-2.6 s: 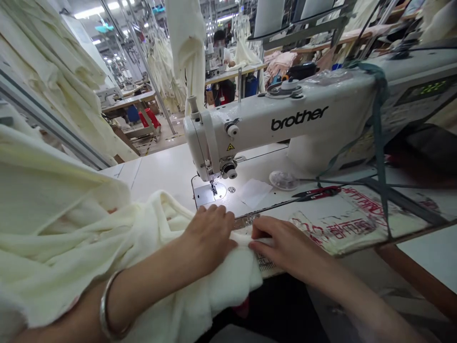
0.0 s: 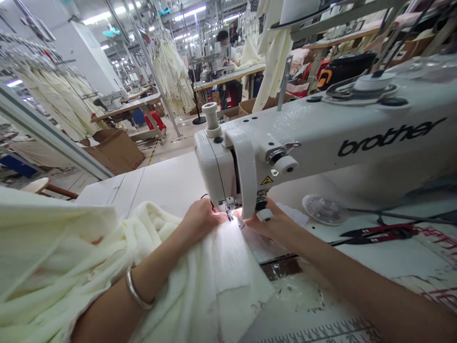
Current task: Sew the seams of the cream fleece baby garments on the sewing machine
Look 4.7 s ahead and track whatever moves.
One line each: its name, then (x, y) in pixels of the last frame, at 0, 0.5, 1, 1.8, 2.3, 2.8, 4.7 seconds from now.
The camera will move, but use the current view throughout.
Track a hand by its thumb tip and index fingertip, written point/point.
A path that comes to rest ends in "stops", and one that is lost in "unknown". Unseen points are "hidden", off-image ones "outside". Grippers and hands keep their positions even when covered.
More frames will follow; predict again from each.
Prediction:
cream fleece baby garment: hidden (179, 286) (180, 284) (184, 286) (182, 271) (173, 290) (118, 13)

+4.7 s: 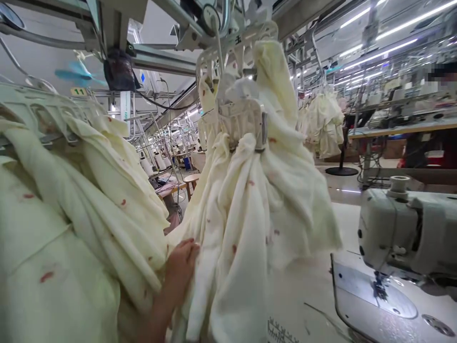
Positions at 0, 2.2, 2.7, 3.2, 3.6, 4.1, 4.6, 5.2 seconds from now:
cream fleece baby garment: (225, 238) (259, 293) (284, 287) (290, 252) (287, 261) (311, 264) (312, 266) (301, 280)

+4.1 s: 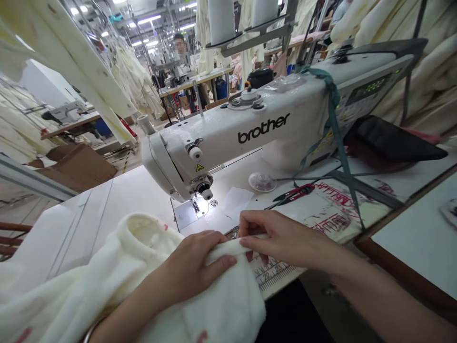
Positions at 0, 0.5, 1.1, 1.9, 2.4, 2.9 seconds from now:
cream fleece baby garment: (136, 272) (139, 271) (149, 280) (157, 278) stops
left hand: (234, 257)/(230, 254) (230, 251)/(227, 254) (201, 226)/(197, 233) (191, 213)/(191, 214) (189, 209)/(191, 211) (188, 206)/(188, 211)
right hand: (243, 241)/(248, 243) (246, 248)/(240, 239) (214, 223)/(214, 225) unknown

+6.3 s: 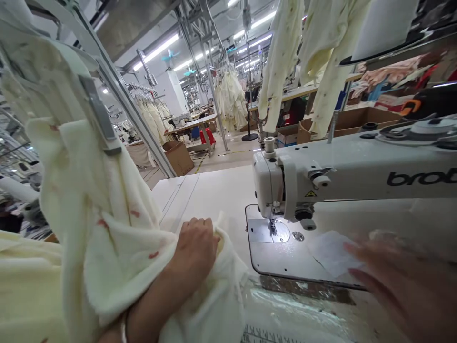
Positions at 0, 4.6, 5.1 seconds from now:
left hand: (211, 241)/(211, 233) (161, 240)/(180, 210) (208, 193)/(211, 182)

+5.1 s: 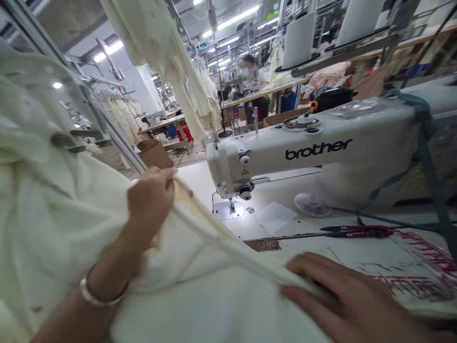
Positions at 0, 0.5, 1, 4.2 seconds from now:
cream fleece baby garment: (179, 286) (172, 230) (179, 239) (189, 245)
left hand: (171, 179)/(175, 171) (234, 261)/(236, 258) (225, 250)/(222, 247) (227, 204)/(225, 205)
right hand: (289, 288)/(291, 291) (285, 294)/(271, 277) (275, 257)/(275, 257) (261, 209)/(249, 207)

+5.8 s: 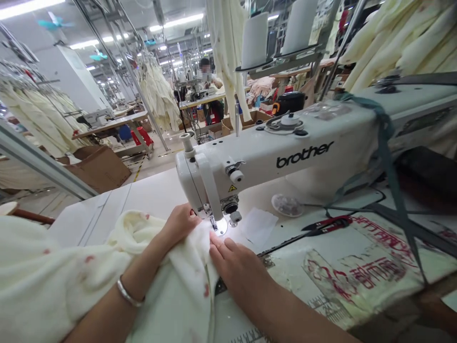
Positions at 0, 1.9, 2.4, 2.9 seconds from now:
cream fleece baby garment: (164, 281) (109, 286) stops

